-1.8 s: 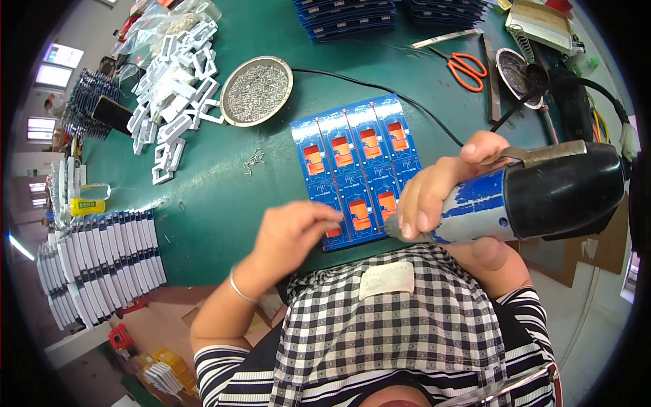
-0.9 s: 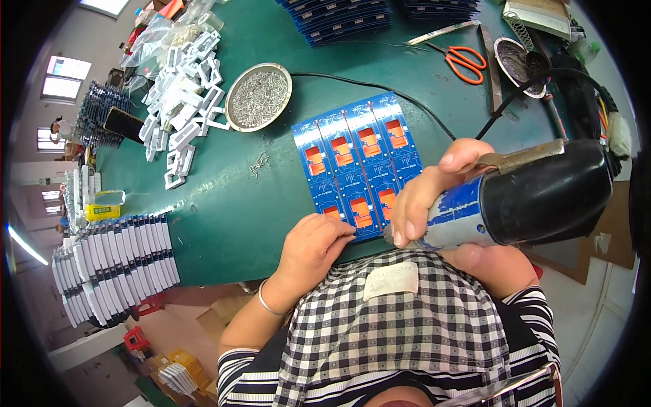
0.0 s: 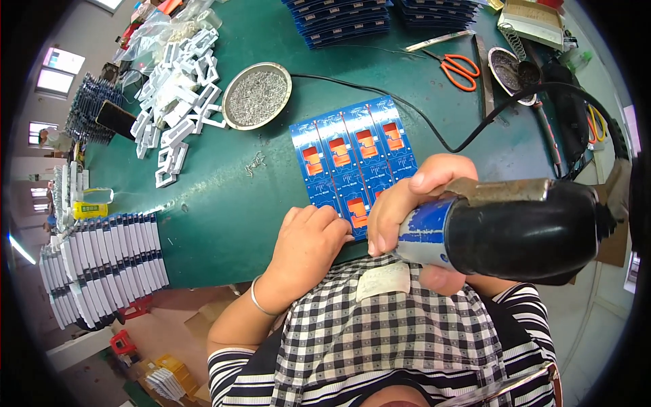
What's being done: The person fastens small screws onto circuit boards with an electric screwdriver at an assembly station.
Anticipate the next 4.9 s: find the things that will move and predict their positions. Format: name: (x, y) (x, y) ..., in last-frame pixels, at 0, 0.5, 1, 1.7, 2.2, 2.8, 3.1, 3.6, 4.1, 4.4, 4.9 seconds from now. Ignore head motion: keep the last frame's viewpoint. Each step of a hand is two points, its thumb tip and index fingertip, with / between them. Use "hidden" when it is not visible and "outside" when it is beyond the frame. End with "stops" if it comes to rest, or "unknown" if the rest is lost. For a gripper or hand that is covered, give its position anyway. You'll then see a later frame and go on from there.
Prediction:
electric screwdriver: (468, 232) (446, 229) (402, 249) (428, 215) (418, 237) (366, 270) (400, 194) (469, 183) (426, 223) (401, 228) (362, 263)
left hand: (347, 239)/(343, 232) (348, 235)/(345, 229) (340, 229)/(340, 220) (267, 99)/(265, 95) (252, 91)/(251, 88) (267, 160)/(271, 155) (308, 217)/(311, 204) (346, 242)/(342, 235) (346, 236)/(342, 231) (346, 235)/(342, 231) (331, 229)/(332, 220)
right hand: (405, 304)/(408, 178) (393, 299)/(387, 181) (345, 283)/(343, 212) (372, 270)/(383, 164) (357, 278)/(364, 182) (321, 295)/(325, 216) (355, 233)/(356, 146) (466, 219)/(437, 127) (366, 280)/(365, 188) (351, 280)/(344, 190) (320, 315)/(299, 222)

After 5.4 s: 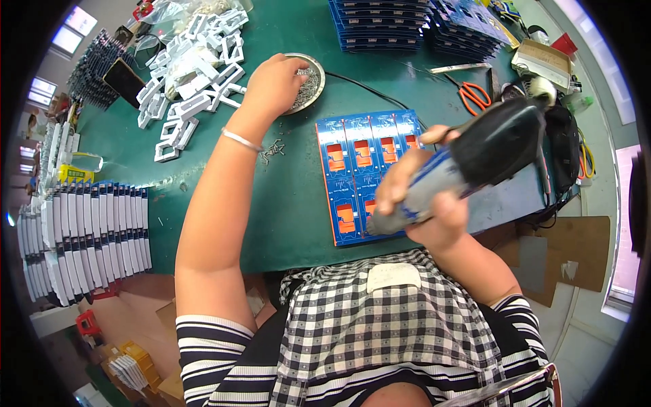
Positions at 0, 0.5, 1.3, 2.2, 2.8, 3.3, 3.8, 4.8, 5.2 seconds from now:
electric screwdriver: (453, 171) (506, 182) (487, 191) (435, 218) (417, 233) (421, 233) (405, 255) (459, 134) (449, 122)
left hand: (302, 78)/(302, 68) (298, 80)/(297, 74) (329, 245)/(332, 239) (332, 240)/(334, 234) (335, 240)/(335, 234) (335, 240)/(335, 234) (342, 252)/(342, 223) (339, 244)/(341, 228) (336, 244)/(339, 235)
right hand: (443, 195)/(424, 132) (528, 202)/(489, 128) (500, 215)/(459, 135) (374, 286)/(377, 176) (356, 284)/(356, 184) (360, 285)/(363, 187) (337, 292)/(341, 209) (480, 116)/(441, 92) (447, 139)/(460, 117)

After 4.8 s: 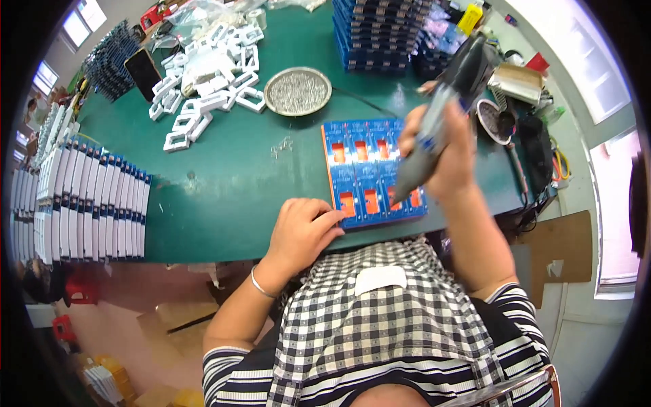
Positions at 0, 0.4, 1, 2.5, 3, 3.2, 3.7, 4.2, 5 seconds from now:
electric screwdriver: (439, 120) (432, 132) (447, 139) stops
blue circuit board panel with white frames: (373, 173) (373, 173) (369, 178) (218, 182) (34, 202) (42, 187) (47, 191) (51, 184) (51, 184)
left hand: (338, 233)/(340, 216) (335, 234)/(339, 222) (333, 219)/(326, 182) (235, 231)/(204, 200) unknown
right hand: (453, 103)/(425, 92) (430, 146)/(441, 128) (419, 202)/(418, 180) (401, 184)/(391, 165) (390, 180)/(383, 170) (391, 181)/(384, 171) (392, 181)/(385, 173) (401, 179)/(394, 172) (396, 182)/(389, 176)

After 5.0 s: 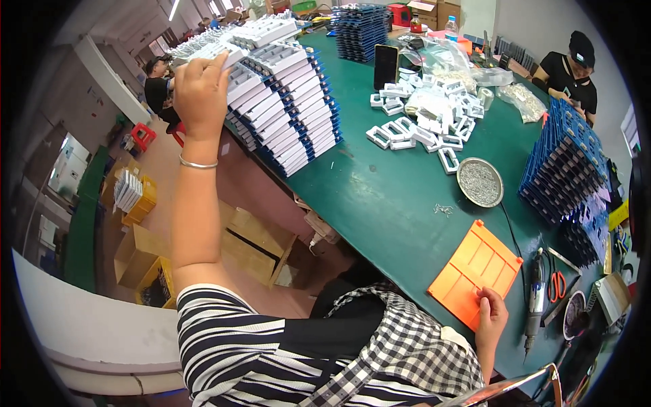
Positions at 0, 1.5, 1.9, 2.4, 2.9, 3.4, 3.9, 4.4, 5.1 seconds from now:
blue circuit board panel with white frames: (239, 43) (212, 47) (212, 40) (233, 48) (243, 50) hidden hidden hidden hidden
left hand: (228, 71)/(226, 54) (201, 64)/(193, 54) (196, 48)/(191, 44) (227, 69)/(218, 61) (231, 76)/(223, 69) (205, 69)/(191, 60) (398, 249)/(390, 250) unknown
right hand: (484, 299)/(484, 291) (491, 299)/(489, 291) (491, 298)/(490, 291) (488, 298)/(486, 290) (488, 299)/(487, 291) (482, 297)/(481, 289) (490, 346)/(482, 347) (416, 397)/(421, 395) (425, 397)/(428, 393)

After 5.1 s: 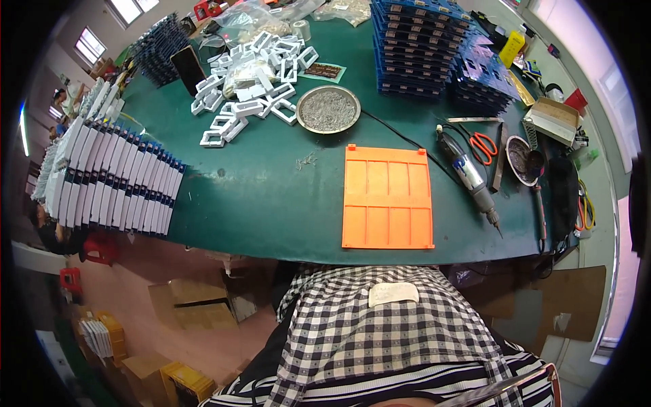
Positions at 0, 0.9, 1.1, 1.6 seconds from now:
left hand: (275, 321)/(274, 316) (272, 318)/(274, 310) (271, 277)/(278, 261) (298, 250)/(307, 230)
right hand: (442, 311)/(442, 306) (463, 296)/(458, 293) (546, 247)/(541, 245) (567, 197)/(567, 186)

